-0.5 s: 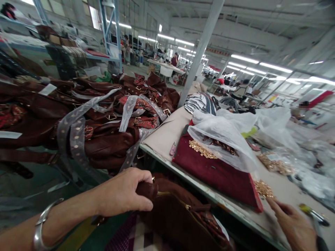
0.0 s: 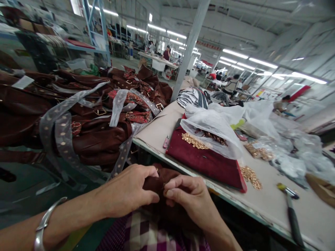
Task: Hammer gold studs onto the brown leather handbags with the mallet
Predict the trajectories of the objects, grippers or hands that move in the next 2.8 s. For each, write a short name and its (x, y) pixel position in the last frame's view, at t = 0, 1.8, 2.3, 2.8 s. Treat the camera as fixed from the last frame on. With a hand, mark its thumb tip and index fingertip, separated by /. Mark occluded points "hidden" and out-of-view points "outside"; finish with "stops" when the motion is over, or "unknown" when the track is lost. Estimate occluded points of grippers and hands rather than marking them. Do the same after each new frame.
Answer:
brown leather handbag: (170, 202) (213, 205) (213, 208) (213, 210)
right hand: (165, 193)/(164, 192) (240, 226)/(229, 204) (194, 149)/(192, 147) (200, 163)/(198, 165)

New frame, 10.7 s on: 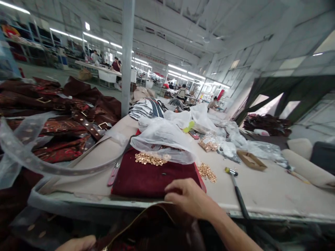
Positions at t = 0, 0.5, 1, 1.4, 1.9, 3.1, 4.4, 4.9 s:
brown leather handbag: (149, 230) (145, 233) (142, 236) outside outside (133, 246) (165, 228) (162, 235)
brown leather zipper pull strip: hidden hidden (151, 162) (117, 245) outside hidden (169, 200) (168, 200)
right hand: (167, 199)/(163, 197) (151, 149)/(152, 146) (157, 159)/(156, 159) (138, 240)/(130, 246) outside (143, 231)/(150, 223) (238, 205)/(238, 198) unknown

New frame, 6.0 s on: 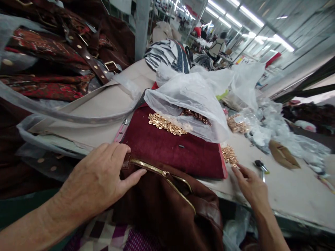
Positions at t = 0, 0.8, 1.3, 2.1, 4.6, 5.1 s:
brown leather handbag: (165, 202) (151, 238) outside outside hidden hidden
brown leather zipper pull strip: (181, 183) (183, 218) (192, 233) hidden hidden hidden
left hand: (142, 168)/(129, 157) (108, 232)/(101, 223) outside/(102, 246) outside unknown
right hand: (236, 170)/(237, 166) (231, 163)/(231, 166) (234, 159)/(233, 161) unknown

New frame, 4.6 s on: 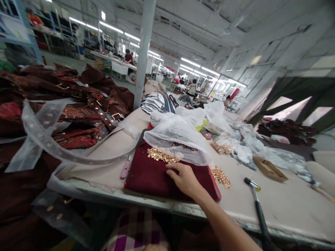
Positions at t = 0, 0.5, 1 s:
right hand: (168, 172)/(165, 169) (157, 160)/(156, 162) (161, 164)/(161, 167)

